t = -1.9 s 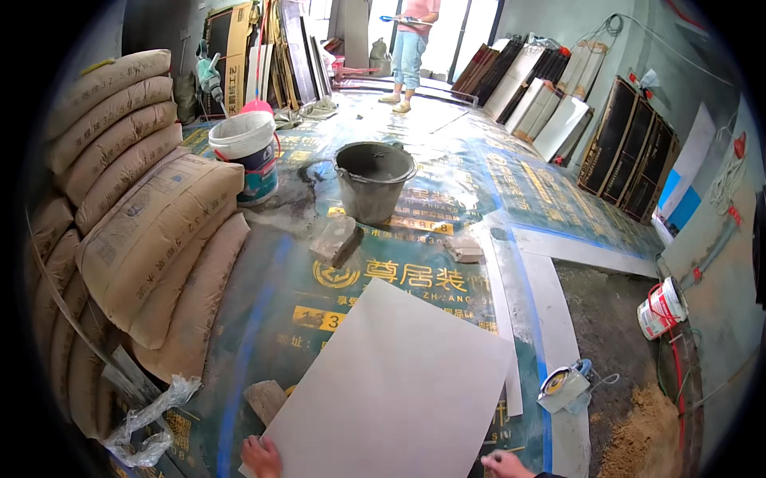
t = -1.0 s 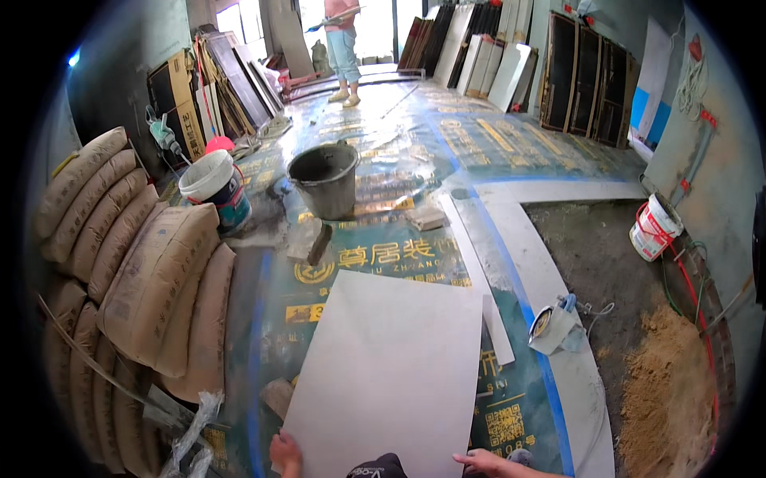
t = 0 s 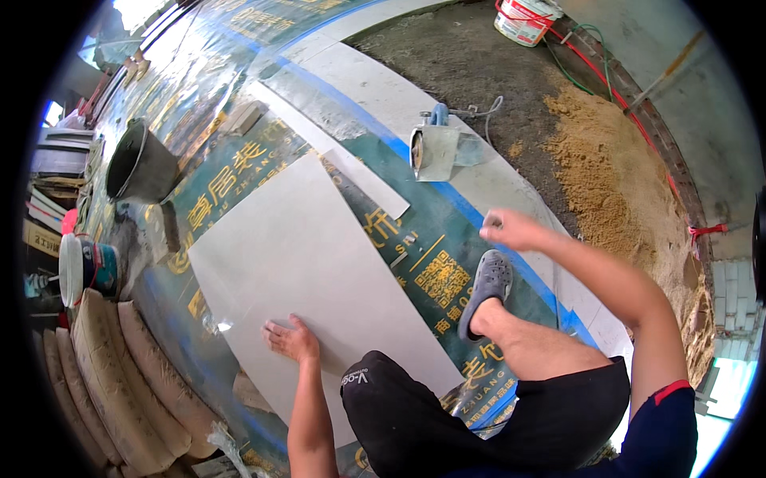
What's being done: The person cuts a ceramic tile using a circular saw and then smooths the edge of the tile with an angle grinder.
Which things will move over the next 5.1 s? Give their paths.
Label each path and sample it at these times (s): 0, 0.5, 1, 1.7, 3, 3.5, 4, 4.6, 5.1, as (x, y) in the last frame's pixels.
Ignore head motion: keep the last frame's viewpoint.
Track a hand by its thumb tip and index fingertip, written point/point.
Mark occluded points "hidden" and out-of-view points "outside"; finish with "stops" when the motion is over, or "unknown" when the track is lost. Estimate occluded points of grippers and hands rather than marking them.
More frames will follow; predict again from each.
handheld circular saw with blue handle: (443, 146) (448, 149) (450, 152) (409, 151) (346, 135) (346, 136) (348, 138) stops
left hand: (291, 318)/(266, 323) (294, 323)/(268, 327) (284, 320)/(258, 324) (270, 336)/(252, 341) (277, 337)/(258, 343) stops
right hand: (483, 234)/(490, 229) (451, 91)/(464, 90) (455, 133)/(462, 139) (422, 121)/(420, 128) (344, 119)/(347, 128) (344, 120)/(347, 126) (346, 120)/(350, 127) stops

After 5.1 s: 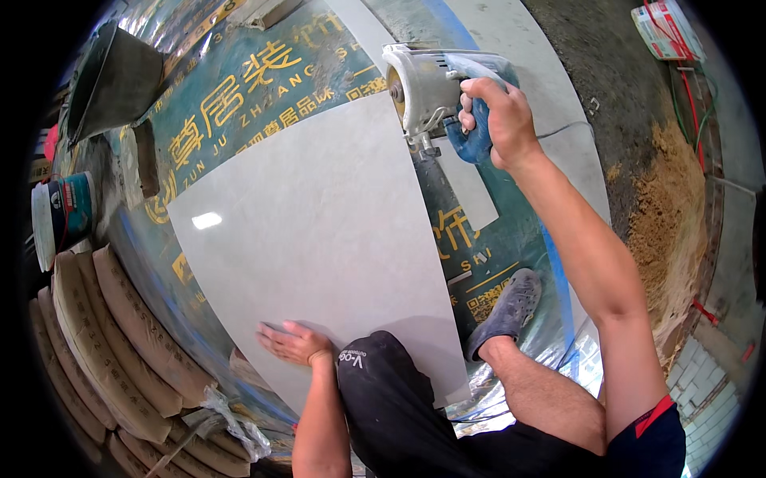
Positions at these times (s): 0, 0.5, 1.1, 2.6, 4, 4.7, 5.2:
handheld circular saw with blue handle: (443, 96) (449, 108) (453, 116) (537, 178) (471, 135) (463, 143) (463, 173)
right hand: (469, 84)/(466, 92) (477, 95)/(476, 107) (481, 107)/(480, 118) (580, 168)/(571, 178) (490, 129)/(484, 141) (491, 134)/(492, 158) (491, 164)/(491, 179)

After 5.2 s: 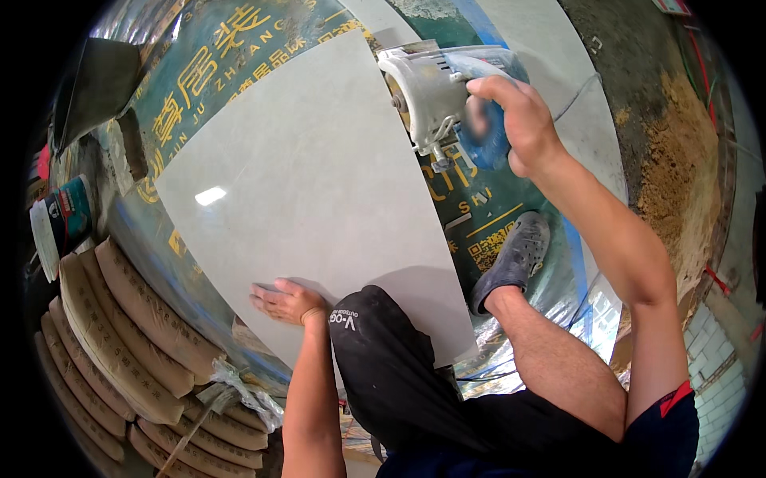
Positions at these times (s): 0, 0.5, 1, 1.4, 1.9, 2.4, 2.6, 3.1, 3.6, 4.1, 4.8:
handheld circular saw with blue handle: (445, 98) (441, 78) (444, 85) (446, 91) (445, 95) (453, 116) (455, 127) (466, 154) (476, 186) (572, 289) (523, 330)
right hand: (476, 85)/(479, 103) (474, 58)/(470, 76) (479, 64)/(475, 78) (484, 71)/(481, 88) (485, 74)/(487, 99) (492, 95)/(490, 119) (493, 113)/(493, 133) (506, 141)/(505, 169) (516, 182)/(510, 195) (620, 299)/(604, 316) (540, 338)/(535, 334)

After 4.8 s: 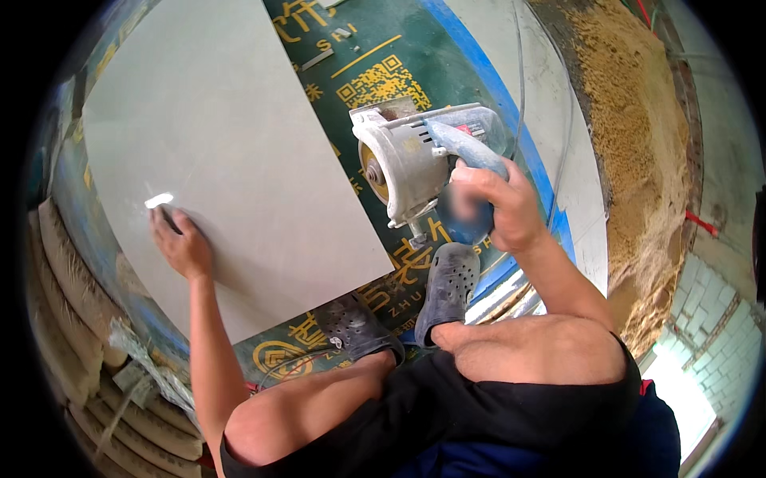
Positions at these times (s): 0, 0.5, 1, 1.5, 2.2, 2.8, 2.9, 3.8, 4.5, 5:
handheld circular saw with blue handle: (421, 165) (390, 155) (386, 161) (391, 168) (395, 175) (398, 184) (398, 184) (405, 199) (411, 207) (413, 212)
left hand: (175, 214)/(155, 207) (202, 238)/(177, 229) stops
right hand: (459, 174)/(451, 178) (427, 158)/(426, 165) (429, 166)/(432, 174) (436, 167)/(437, 175) (442, 172)/(444, 181) (447, 184)/(445, 188) (447, 186)/(444, 188) (453, 199)/(454, 209) (458, 207)/(460, 219) (461, 217)/(460, 222)

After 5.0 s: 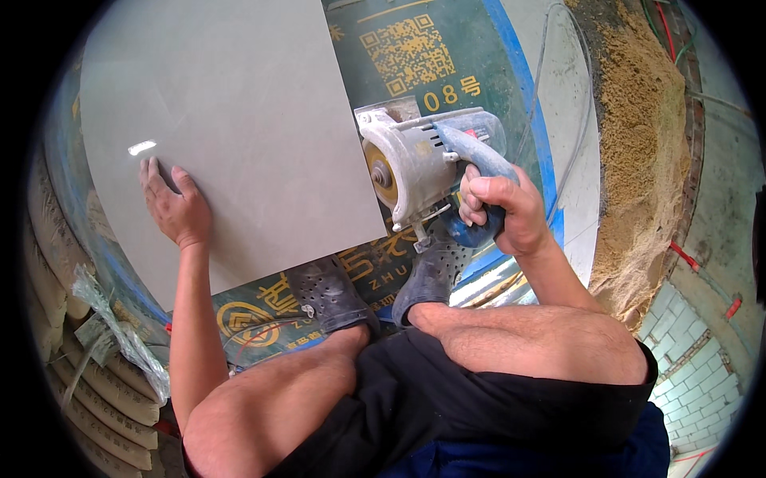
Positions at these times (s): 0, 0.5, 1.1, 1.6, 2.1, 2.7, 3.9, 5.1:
large light grey ceramic tile: (227, 119) (227, 119) (227, 119) (227, 119) (227, 119) (227, 119) (227, 119) (142, 108)
handheld circular saw with blue handle: (427, 170) (431, 178) (431, 191) (434, 204) (437, 212) (436, 217) (545, 98) (555, 74)
right hand: (481, 183)/(476, 191) (484, 193)/(481, 208) (484, 209)/(481, 220) (485, 222)/(481, 231) (487, 229)/(482, 239) (486, 238)/(485, 240) (604, 104)/(593, 104) (273, 93)/(307, 105)

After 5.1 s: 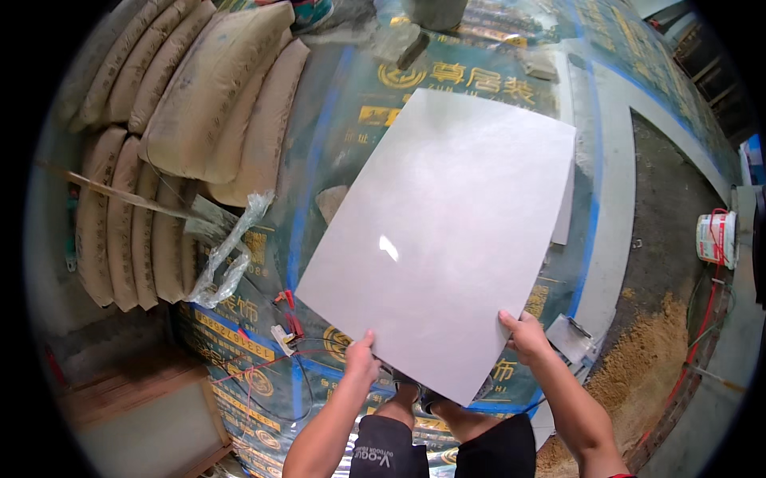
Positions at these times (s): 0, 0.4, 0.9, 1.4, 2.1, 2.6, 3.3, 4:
large light grey ceramic tile: (445, 237) (413, 68) outside outside outside outside (260, 39) (219, 131)
left hand: (368, 329)/(370, 330) (227, 140)/(224, 123) outside outside/(285, 11) (208, 3)/(192, 36) (220, 42)/(214, 68) (171, 148)/(184, 160) (181, 255)/(196, 262)
right hand: (501, 311)/(499, 312) (468, 141)/(457, 146) outside outside/(483, 0) outside outside/(471, 5) (413, 8)/(419, 29) (289, 119)/(303, 132)

